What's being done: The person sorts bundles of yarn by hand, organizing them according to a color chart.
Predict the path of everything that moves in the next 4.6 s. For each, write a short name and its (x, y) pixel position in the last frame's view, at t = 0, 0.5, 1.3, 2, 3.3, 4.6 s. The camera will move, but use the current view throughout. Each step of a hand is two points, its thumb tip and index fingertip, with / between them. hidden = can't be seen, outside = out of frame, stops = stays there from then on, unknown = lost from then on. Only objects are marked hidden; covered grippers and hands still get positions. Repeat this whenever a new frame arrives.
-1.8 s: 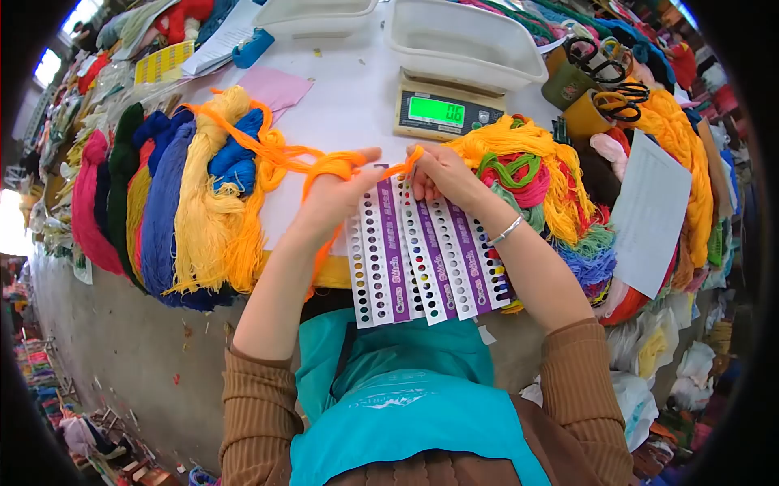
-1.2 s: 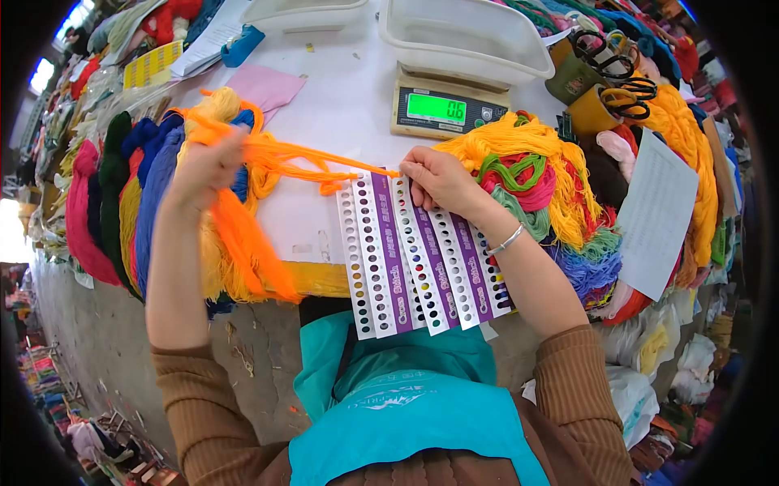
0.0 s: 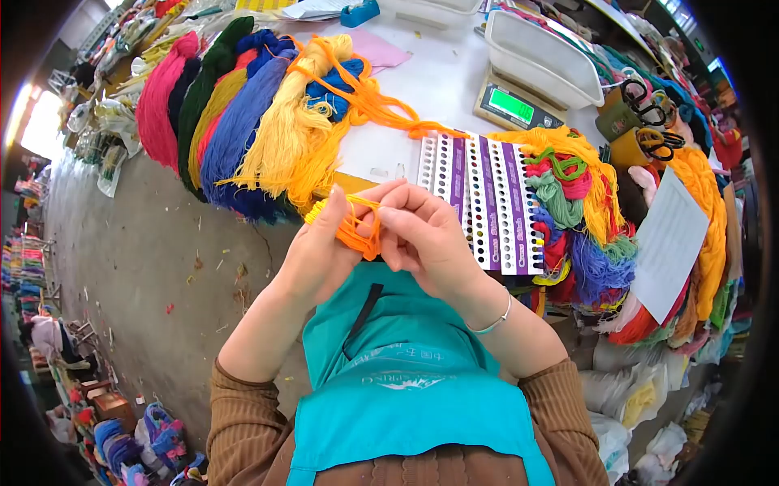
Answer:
orange yarn bundle: (353, 228) (325, 226) (326, 223) (333, 222) (361, 234) (377, 237)
left hand: (335, 185)/(391, 184) (357, 217)/(364, 192) (366, 220)/(365, 185) (364, 220)/(374, 199) (352, 207)/(380, 182) (362, 210)/(391, 191)
right hand: (383, 212)/(376, 214) (386, 226)/(388, 229) (387, 222)/(388, 226) (411, 202)/(407, 206) (372, 218)/(373, 220) (403, 235)/(402, 228)

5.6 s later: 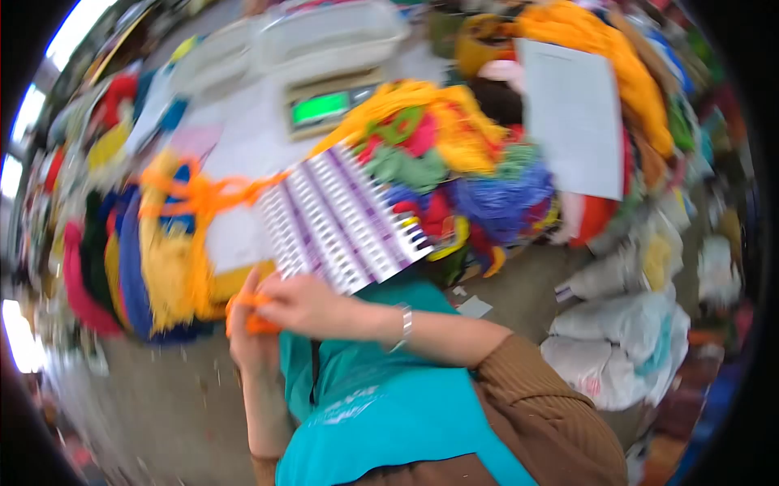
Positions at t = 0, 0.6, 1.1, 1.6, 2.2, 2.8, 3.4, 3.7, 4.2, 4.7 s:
orange yarn bundle: (253, 320) (250, 320) (247, 326) (229, 343) (170, 401) (136, 413) (249, 199) (253, 183) (272, 173) (277, 165)
length of orange yarn: hidden hidden hidden hidden hidden (498, 15) (405, 130) (411, 129) (427, 129) (410, 126)
purple and white thread cards: (341, 222) (341, 222) (341, 222) (341, 222) (341, 222) (341, 222) (341, 222) (341, 222) (346, 223) (336, 239)
left hand: (236, 302)/(255, 273) (226, 300)/(259, 270) (227, 308)/(259, 279) (196, 324)/(227, 310) (147, 431)/(152, 436) (136, 368)/(139, 362) (287, 184)/(286, 196) (283, 164)/(290, 173) (305, 162)/(315, 161) (313, 158)/(319, 162)
right hand: (265, 308)/(267, 307) (252, 311)/(254, 312) (254, 312)/(258, 316) (244, 328)/(250, 324) outside outside (299, 201)/(281, 168) (305, 167)/(300, 160) (323, 150)/(325, 151) (314, 153)/(319, 149)

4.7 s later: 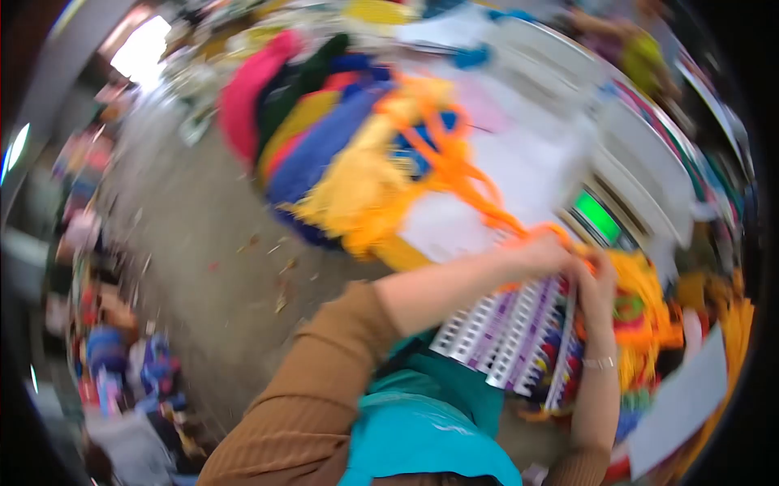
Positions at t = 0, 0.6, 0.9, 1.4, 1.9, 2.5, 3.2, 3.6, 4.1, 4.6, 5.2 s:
orange yarn bundle: (545, 233) (476, 265) (477, 266) (527, 237) (541, 243) (554, 248) (416, 245) (534, 242) (469, 218) (349, 144) (291, 247)
length of orange yarn: (639, 334) (600, 312) (598, 316) (632, 329) (633, 337) (628, 337) (486, 224) (546, 249) (502, 227) (524, 164) (522, 163)
purple and white thread cards: (517, 330) (539, 327) (538, 332) (529, 335) (539, 336) (537, 339) (534, 331) (534, 339) (529, 324) (528, 318) (520, 339)
left hand: (574, 268)/(571, 272) (579, 272)/(576, 265) (580, 275)/(577, 269) (562, 266)/(566, 269) (573, 265)/(568, 274) (574, 277)/(573, 274) (396, 180)/(401, 188) (564, 279)/(563, 270) (495, 212)/(486, 224) (324, 25)/(347, 23) (270, 181)/(322, 134)
right hand: (576, 261)/(578, 259) (596, 256)/(591, 252) (597, 261)/(592, 255) (587, 276)/(588, 268) (573, 269)/(576, 268) (584, 265)/(575, 259) (588, 259)/(575, 283) (587, 266)/(576, 280) (576, 268)/(567, 270) (578, 262)/(571, 264) (334, 303)/(345, 294)

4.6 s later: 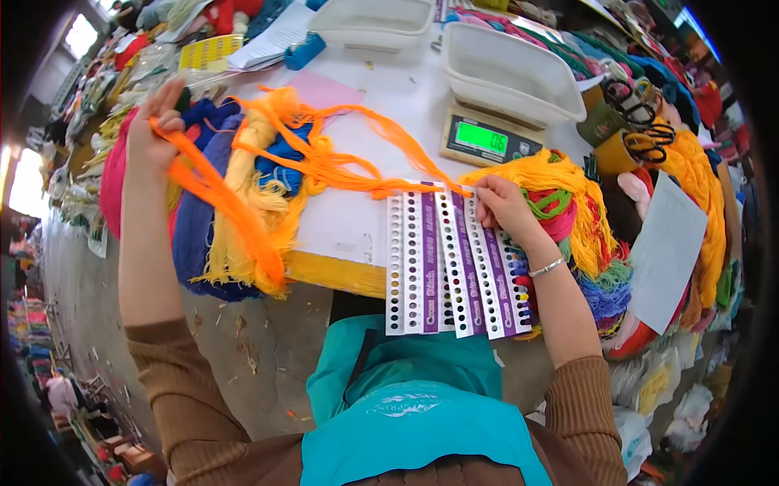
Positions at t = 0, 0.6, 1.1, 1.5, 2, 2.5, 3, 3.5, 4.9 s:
orange yarn bundle: (219, 194) (197, 299) (266, 389) (223, 370) (341, 398) (575, 436) (591, 439) (534, 351) (518, 338)
pale yellow yarn skein: (247, 188) (247, 188) (247, 188) (247, 188) (247, 188) (247, 188) (247, 188) (247, 188) (263, 204)
left hand: (152, 97)/(172, 83) (137, 281)/(160, 216) (284, 438)/(292, 407) (220, 450)/(232, 367) (258, 445)/(321, 439) unknown
right hand: (479, 189)/(474, 194) (254, 349)/(260, 336) (275, 416)/(271, 395) (296, 414)/(256, 368) (381, 415)/(362, 396) (539, 475)/(570, 432) (629, 435)/(627, 429) (558, 330)/(555, 331) (527, 365)/(519, 369)

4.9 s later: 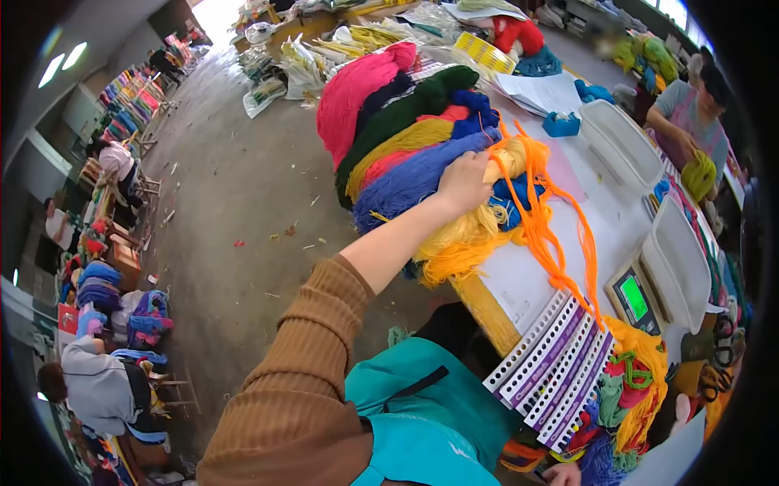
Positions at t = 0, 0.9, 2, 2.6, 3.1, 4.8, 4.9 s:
length of orange yarn: (544, 241) (547, 200) (551, 218) (560, 229) stops
length of orange yarn: (582, 231) (579, 229) (566, 234) (590, 234) stops
pale yellow yarn skein: (469, 213) (485, 198) (444, 206) (444, 279) (439, 318) hidden (394, 364)
left hand: (486, 182)/(488, 159) (482, 176)/(482, 153) (392, 175)/(403, 145) (456, 368)/(475, 341) (428, 331)/(440, 302) unknown
right hand: (560, 469)/(552, 469) (539, 187)/(542, 188) (559, 182)/(563, 168) (494, 295)/(473, 256) (444, 384)/(466, 327) unknown

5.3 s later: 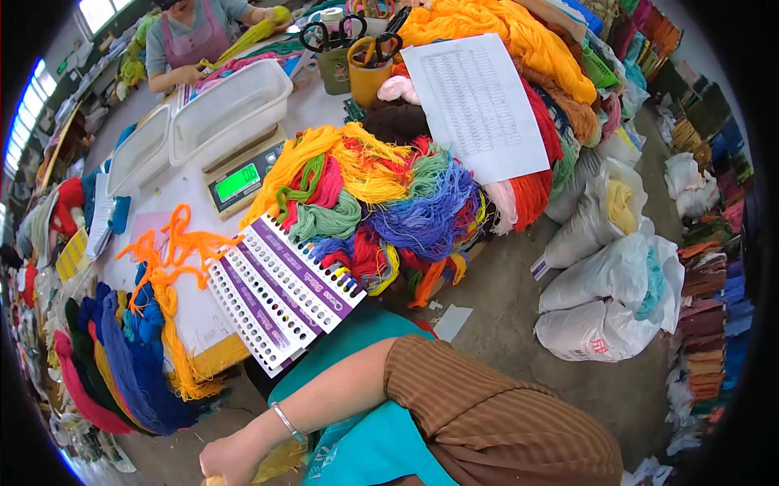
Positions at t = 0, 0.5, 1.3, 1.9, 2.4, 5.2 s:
pale yellow yarn skein: (262, 467) (172, 452) outside (221, 456) (196, 462) hidden
left hand: outside/(220, 477) (183, 467)/(169, 442) outside/(161, 467) outside/(188, 450) (205, 448)/(185, 434) unknown
right hand: outside (142, 443)/(129, 437) outside (223, 477)/(221, 469) (204, 445)/(202, 441) unknown

